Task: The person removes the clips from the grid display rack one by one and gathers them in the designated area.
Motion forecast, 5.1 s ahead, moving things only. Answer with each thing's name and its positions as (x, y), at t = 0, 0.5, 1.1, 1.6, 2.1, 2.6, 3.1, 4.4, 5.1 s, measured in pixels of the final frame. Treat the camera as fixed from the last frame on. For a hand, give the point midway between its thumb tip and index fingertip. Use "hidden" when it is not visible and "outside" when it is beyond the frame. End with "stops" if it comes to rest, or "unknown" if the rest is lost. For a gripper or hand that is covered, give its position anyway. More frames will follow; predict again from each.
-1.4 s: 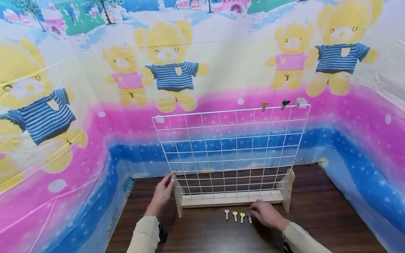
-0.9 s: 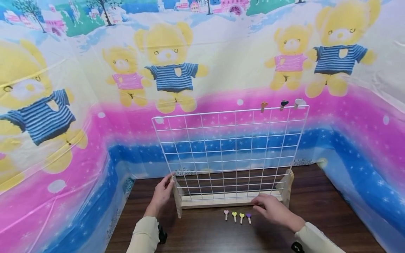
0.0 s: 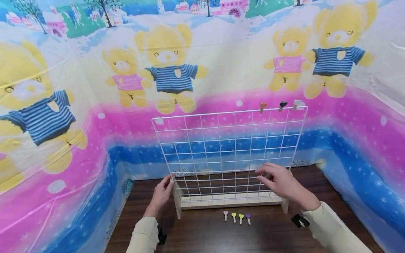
orange heart clip: (263, 108) (263, 108) (263, 108) (263, 108) (263, 108) (262, 109) (257, 123) (257, 172) (260, 183)
right hand: (250, 174) (257, 149) (265, 126) (266, 119) (256, 105) (254, 109) (251, 123) (250, 169) (253, 179)

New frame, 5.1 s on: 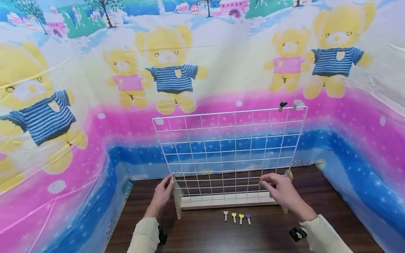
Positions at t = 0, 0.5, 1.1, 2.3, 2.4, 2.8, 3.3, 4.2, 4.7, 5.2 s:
orange heart clip: (260, 183) (260, 190) (262, 198) (256, 216) stops
right hand: (254, 179) (253, 185) (254, 192) (248, 209) (248, 211) (247, 211) (246, 210) (265, 144) (272, 103) (271, 106)

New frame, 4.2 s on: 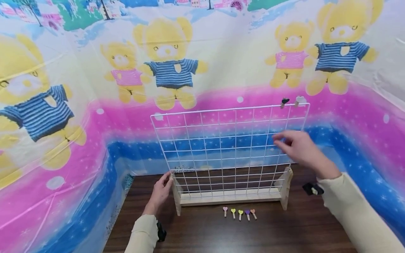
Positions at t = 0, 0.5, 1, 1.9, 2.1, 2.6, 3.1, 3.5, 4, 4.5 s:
dark green heart clip: (285, 102) (285, 102) (284, 104) (269, 141) (266, 152) (261, 176) (257, 198) (258, 206) (261, 215) (262, 216)
right hand: (265, 142) (274, 100) (272, 103) (262, 139) (258, 151) (253, 173) (249, 195) (251, 203) (253, 208) (253, 209)

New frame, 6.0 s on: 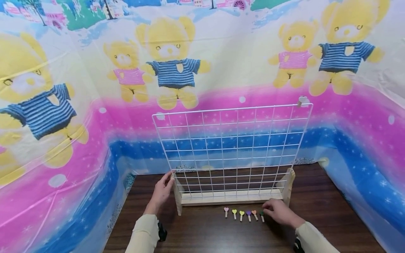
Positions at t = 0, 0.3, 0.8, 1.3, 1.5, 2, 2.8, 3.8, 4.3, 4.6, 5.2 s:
white heart clip: (301, 101) (301, 101) (301, 101) (301, 101) (301, 101) (301, 101) (302, 101) (302, 103) (300, 116) (295, 135) (287, 165)
right hand: (256, 204) (258, 197) (266, 178) (281, 154) (284, 149) (293, 128) (293, 100) (289, 103) (289, 115) (285, 133) (277, 161)

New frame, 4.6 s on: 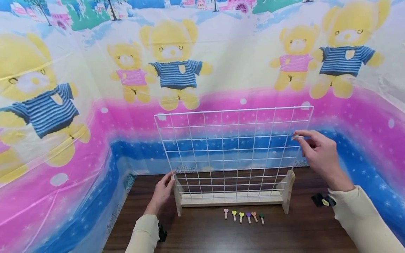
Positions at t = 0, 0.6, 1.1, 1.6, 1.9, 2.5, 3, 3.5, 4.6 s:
white heart clip: (296, 137) (287, 167) (279, 182) (274, 195) (273, 198) (272, 200) (271, 199) (269, 203) (273, 219)
right hand: (286, 135) (278, 163) (269, 177) (264, 189) (263, 192) (262, 193) (261, 193) (260, 197) (264, 213)

